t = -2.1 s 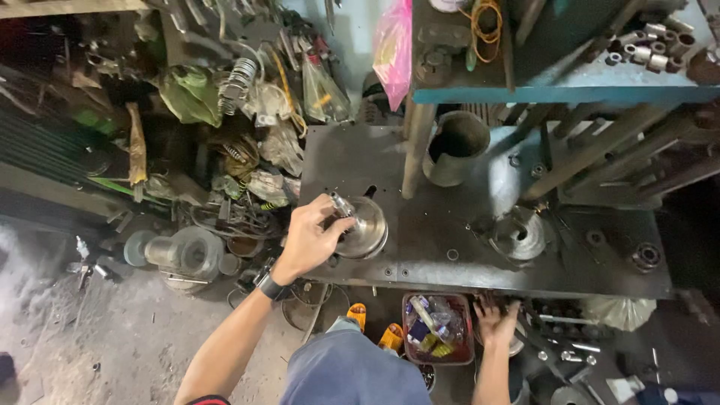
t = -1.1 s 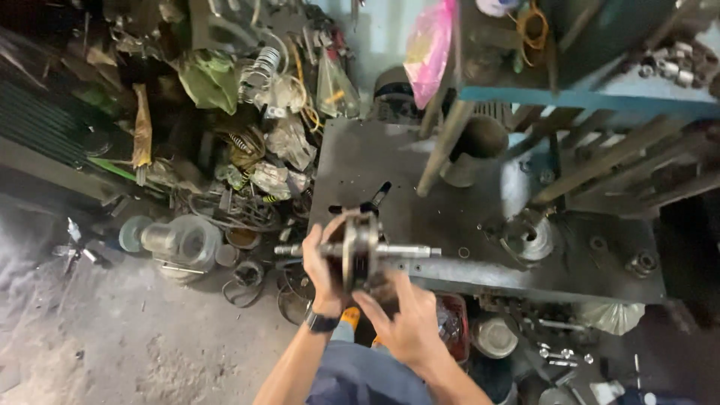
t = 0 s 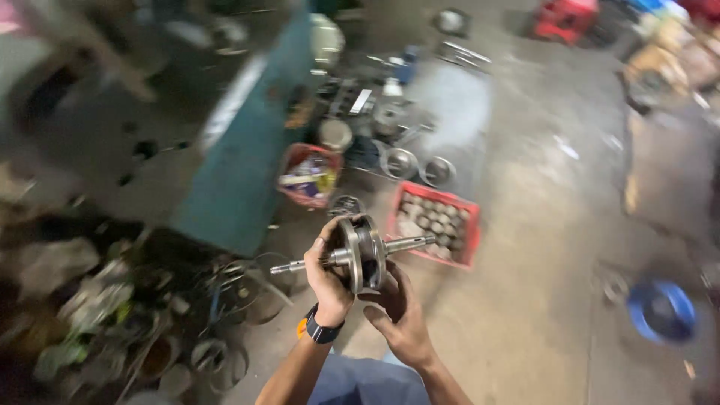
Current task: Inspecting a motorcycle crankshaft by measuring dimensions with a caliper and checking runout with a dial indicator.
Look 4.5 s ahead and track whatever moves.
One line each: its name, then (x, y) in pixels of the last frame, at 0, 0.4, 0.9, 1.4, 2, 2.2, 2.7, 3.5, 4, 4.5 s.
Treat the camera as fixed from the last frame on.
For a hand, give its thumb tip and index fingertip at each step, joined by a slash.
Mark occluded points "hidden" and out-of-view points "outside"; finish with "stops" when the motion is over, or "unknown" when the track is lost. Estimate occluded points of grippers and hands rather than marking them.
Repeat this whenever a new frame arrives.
steel crankshaft with connecting rod: (362, 254) (660, 373) outside outside outside outside outside (505, 13) (455, 90) (423, 132)
left hand: (317, 240)/(344, 217) (602, 326)/(622, 319) outside outside outside outside outside (499, 30)/(488, 25) (453, 99)/(445, 98) (423, 138)/(411, 137)
right hand: (366, 310)/(377, 267) outside outside outside outside outside (701, 1)/outside outside (415, 57)/(414, 59) (341, 90)/(336, 89)

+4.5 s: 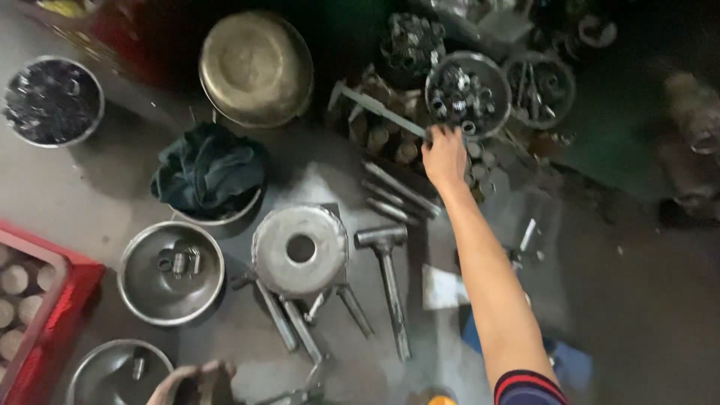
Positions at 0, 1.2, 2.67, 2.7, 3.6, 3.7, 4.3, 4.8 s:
steel crankshaft with connecting rod: (208, 393) outside outside outside (226, 391) (215, 378) (288, 269) (297, 262)
vernier caliper: (391, 116) outside outside outside (394, 118) (393, 120) (391, 135) (391, 135)
left hand: (167, 390)/(211, 338) outside outside outside (166, 402)/(192, 346) (150, 397)/(173, 336) (288, 243)/(275, 220) (306, 221)/(277, 210)
right hand: (427, 145)/(430, 132) outside outside outside (380, 117)/(385, 105) (381, 121)/(383, 109) (365, 304)/(364, 292) (345, 308)/(356, 298)

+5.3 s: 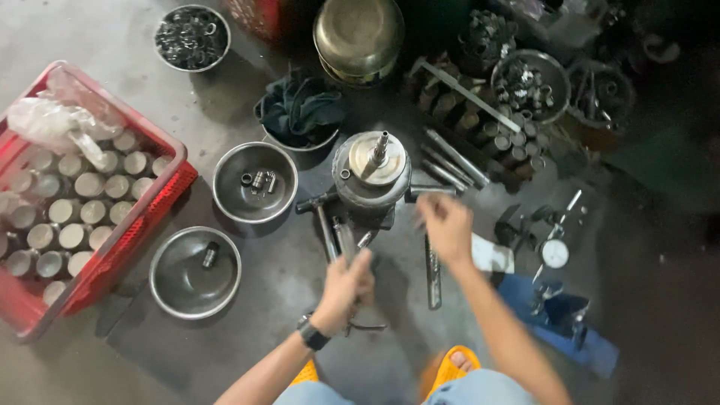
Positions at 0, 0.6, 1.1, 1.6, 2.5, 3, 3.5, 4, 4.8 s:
steel crankshaft with connecting rod: (375, 163) (375, 163) (375, 163) (375, 163) (375, 163) (375, 163) (375, 163) (381, 165) (296, 259)
vernier caliper: (465, 94) (465, 94) (465, 94) (465, 94) (465, 94) (465, 94) (465, 94) (468, 97) (521, 155)
steel hammer: (432, 239) (439, 235) (502, 238) (431, 118) (521, 153) (442, 249) (429, 269) stops
steel tube punch: (362, 281) (399, 113) (395, 135) (385, 150) (392, 147) (404, 229) (392, 276) stops
left hand: (364, 259)/(363, 272) (411, 134)/(406, 116) (410, 150)/(403, 140) (406, 158)/(403, 140) (403, 154)/(395, 138) (405, 256)/(398, 247) (398, 251)/(393, 238) (404, 161)/(365, 138) (231, 244)/(275, 207)
right hand: (421, 202)/(417, 204) (431, 239)/(436, 247) (506, 253)/(479, 258) (449, 130)/(455, 157) (516, 175)/(516, 200) (436, 253)/(447, 249) (492, 129)/(501, 121) (482, 119)/(492, 107) (509, 195)/(524, 142)

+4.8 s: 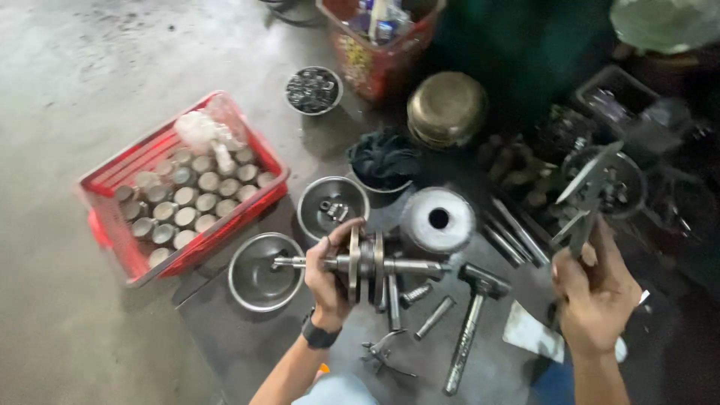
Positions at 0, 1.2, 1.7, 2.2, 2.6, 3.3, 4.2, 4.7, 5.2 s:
steel crankshaft with connecting rod: (366, 266) (377, 305) (382, 305) (380, 289) (346, 309) (351, 298) (205, 280) hidden outside
vernier caliper: (585, 219) (454, 273) (456, 273) (500, 214) (563, 172) (536, 176) stops
left hand: (321, 239)/(360, 219) (330, 267)/(370, 249) (335, 269)/(375, 253) (343, 260)/(375, 247) (317, 283)/(344, 276) (322, 276)/(345, 265) (161, 280)/(241, 212) unknown
right hand: (569, 252)/(589, 211) (441, 291)/(459, 269) (442, 289)/(456, 271) (506, 234)/(515, 205) (549, 172)/(562, 165) (534, 181)/(532, 186) (215, 231)/(215, 226) outside outside

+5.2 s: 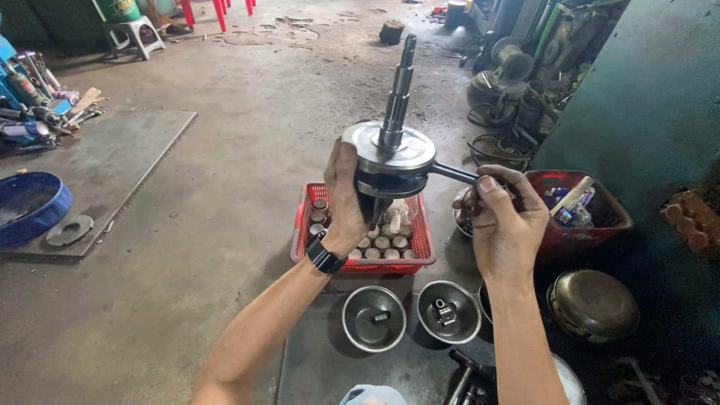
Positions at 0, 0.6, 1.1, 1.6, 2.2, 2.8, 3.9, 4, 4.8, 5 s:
steel crankshaft with connecting rod: (389, 160) (502, 283) outside outside outside outside outside outside outside outside
left hand: (341, 147)/(370, 128) (442, 236)/(451, 215) outside outside outside outside outside outside outside outside
right hand: (484, 181)/(481, 171) (508, 245)/(522, 249) outside outside outside outside outside outside outside outside

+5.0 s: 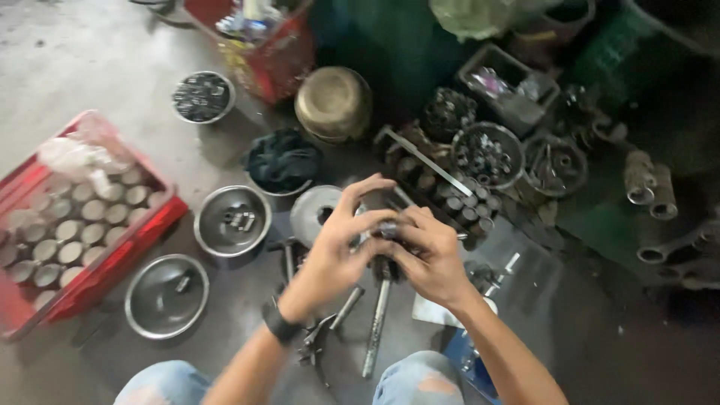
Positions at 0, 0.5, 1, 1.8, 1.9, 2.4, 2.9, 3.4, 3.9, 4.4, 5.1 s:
steel crankshaft with connecting rod: (380, 231) (208, 320) (243, 354) (255, 368) (277, 369) (272, 363) (296, 378) (303, 364) (292, 365) (295, 373) (302, 374)
left hand: (387, 249)/(397, 220) (181, 282)/(222, 239) (137, 355)/(190, 317) (190, 346)/(243, 313) (197, 350)/(251, 321) (203, 338)/(255, 313) (223, 347)/(273, 324) (216, 346)/(267, 320) (214, 346)/(266, 320) (215, 349)/(266, 329) (221, 343)/(273, 322)
right hand: (386, 247)/(383, 228) (207, 360)/(175, 339) outside outside (330, 330)/(330, 327) outside (374, 302)/(357, 275) (350, 389)/(350, 375) outside (360, 308)/(348, 288) (384, 301)/(369, 273)

